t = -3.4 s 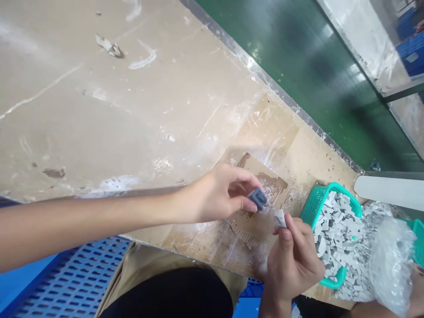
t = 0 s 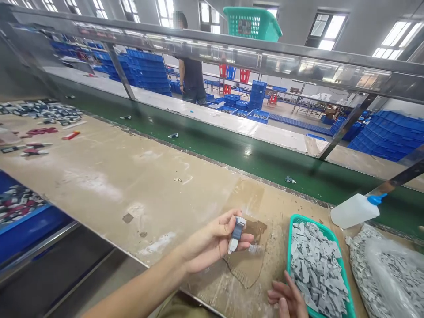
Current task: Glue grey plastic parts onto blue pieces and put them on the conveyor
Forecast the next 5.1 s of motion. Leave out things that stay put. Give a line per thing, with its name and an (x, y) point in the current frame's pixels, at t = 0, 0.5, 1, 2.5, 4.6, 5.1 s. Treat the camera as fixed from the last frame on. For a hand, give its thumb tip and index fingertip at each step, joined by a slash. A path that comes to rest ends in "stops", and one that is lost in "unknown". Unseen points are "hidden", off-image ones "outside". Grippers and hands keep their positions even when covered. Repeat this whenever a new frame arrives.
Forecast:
blue plastic piece: (237, 232) (227, 219) (228, 235) (227, 240) (217, 187) (214, 163)
grey plastic part: (241, 222) (231, 209) (235, 228) (230, 248) (215, 181) (215, 160)
left hand: (239, 222)/(240, 219) (232, 213)/(237, 214) (238, 233)/(245, 236) (253, 265)/(253, 271) (226, 193)/(221, 189) (215, 144)/(211, 143)

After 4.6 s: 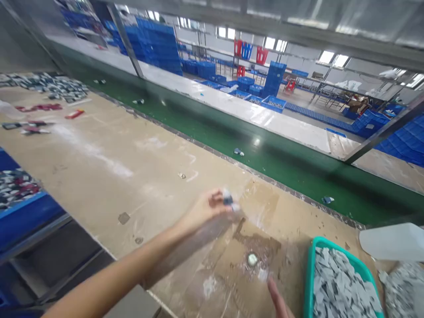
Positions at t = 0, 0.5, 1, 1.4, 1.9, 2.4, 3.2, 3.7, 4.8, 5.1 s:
blue plastic piece: (228, 201) (185, 144) (155, 105) stops
grey plastic part: (226, 193) (186, 140) (159, 105) stops
blue plastic piece: (238, 152) (238, 152) (242, 148) (261, 218) (250, 227) (235, 220) (231, 215) (233, 222) (238, 248) (236, 245)
grey plastic part: hidden hidden hidden hidden (331, 273) (263, 261) (257, 256) (256, 258) (252, 267) (246, 258)
left hand: (238, 208)/(231, 198) (226, 135)/(222, 133) (242, 151)/(236, 146) (258, 223)/(254, 213) (252, 229)/(254, 227) (242, 225)/(243, 223) (241, 213)/(249, 217) (240, 231)/(243, 224) (243, 262)/(246, 254) (242, 257)/(243, 255)

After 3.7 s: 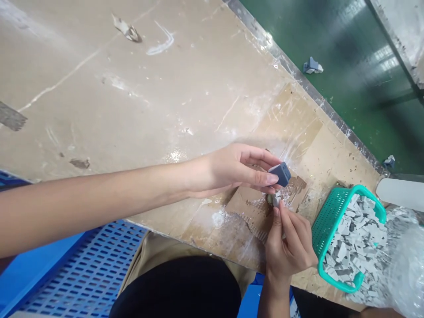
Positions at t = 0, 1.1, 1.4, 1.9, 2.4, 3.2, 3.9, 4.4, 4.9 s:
blue plastic piece: (280, 174) (284, 217) (280, 212) hidden hidden hidden outside outside hidden
grey plastic part: (277, 201) (280, 219) (274, 210) (302, 199) (326, 235) (330, 265) hidden hidden hidden
blue plastic piece: (388, 163) (388, 163) (388, 163) (388, 163) (388, 163) (388, 163) (388, 163) (388, 163) (319, 69)
left hand: (282, 185)/(284, 171) (280, 227)/(289, 220) (277, 218)/(281, 218) (303, 211)/(286, 203) (296, 237)/(290, 219) (320, 277)/(316, 240) (258, 12)/outside outside outside
right hand: (275, 211)/(278, 204) (287, 233)/(294, 225) (279, 232)/(286, 223) (321, 248)/(302, 184) (319, 307)/(324, 211) outside/(330, 274) unknown

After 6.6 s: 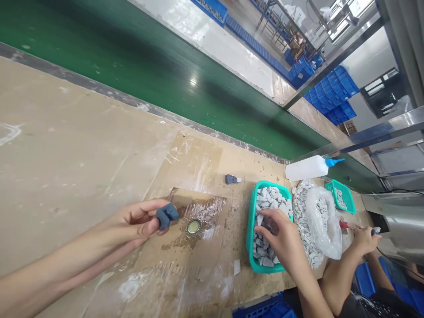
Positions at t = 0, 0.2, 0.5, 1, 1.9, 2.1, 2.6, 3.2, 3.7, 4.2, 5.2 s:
blue plastic piece: (167, 216) (165, 222) (159, 228) (151, 230) (152, 221) (151, 221) (148, 224) (161, 260) (158, 265) (108, 254) (148, 243)
grey plastic part: hidden hidden hidden (250, 233) (147, 242) (142, 246) (140, 247) (160, 265) (144, 266) (91, 253) (166, 231)
left hand: (162, 220)/(173, 207) (166, 228)/(175, 213) (175, 230)/(177, 224) (174, 236)/(180, 222) (164, 232)/(170, 221) (164, 232)/(168, 222) (163, 232)/(170, 223) (161, 265)/(175, 263) (156, 269)/(175, 270) (156, 241)/(167, 241) (166, 223)/(171, 211)
right hand: (257, 225)/(257, 215) (266, 229)/(260, 216) (262, 230)/(258, 219) (265, 238)/(267, 220) (201, 241)/(199, 228) (198, 242)/(193, 231) (196, 245)/(187, 235) (195, 268)/(188, 255) (187, 272)/(170, 264) (179, 251)/(169, 221) (276, 262)/(275, 239)

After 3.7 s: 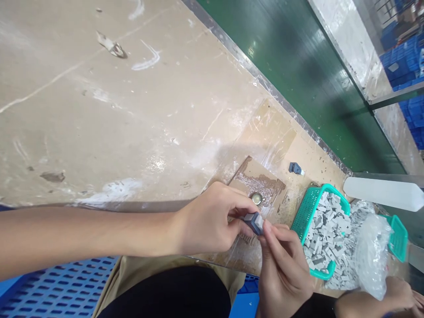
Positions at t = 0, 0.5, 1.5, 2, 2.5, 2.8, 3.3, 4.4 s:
blue plastic piece: (254, 223) (271, 206) hidden (413, 171) outside outside stops
grey plastic part: (259, 222) (286, 203) hidden (415, 167) outside outside stops
blue plastic piece: (295, 168) (295, 168) (295, 168) (295, 168) (295, 168) (295, 168) (291, 177) (253, 146)
left hand: (241, 222)/(258, 232) (270, 204)/(263, 205) (283, 192)/(273, 179) (288, 142)/(279, 126) unknown
right hand: (261, 237)/(266, 227) (289, 224)/(271, 189) (339, 273)/(340, 250) unknown

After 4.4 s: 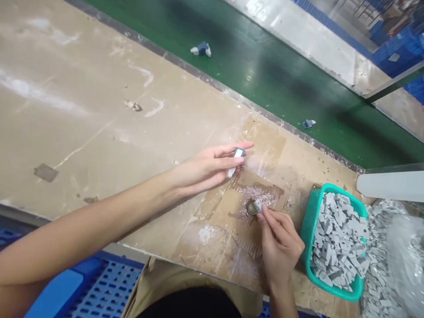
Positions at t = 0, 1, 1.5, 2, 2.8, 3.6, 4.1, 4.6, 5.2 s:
blue plastic piece: (237, 156) (243, 186) (248, 214) (248, 213) (242, 200) (214, 26) outside stops
grey plastic part: (258, 206) (254, 206) (258, 216) (253, 211) (252, 198) (221, 34) (275, 7) stops
blue plastic piece: (308, 124) (308, 124) (308, 124) (308, 124) (308, 124) (308, 124) (278, 94) (253, 70) (240, 172)
left hand: (243, 165)/(251, 147) (246, 198)/(249, 187) (250, 227)/(258, 218) (248, 224)/(256, 216) (253, 211)/(247, 206) (222, 54)/(218, 62) (322, 69)/(299, 86) (263, 78)/(245, 68) (247, 186)/(249, 164)
right hand: (264, 218)/(261, 208) (264, 219)/(264, 209) (266, 232)/(265, 220) (267, 229)/(260, 214) (270, 217)/(248, 189) (329, 266)/(319, 239) (364, 243)/(360, 228) (342, 229)/(332, 225) (314, 261)/(300, 240)

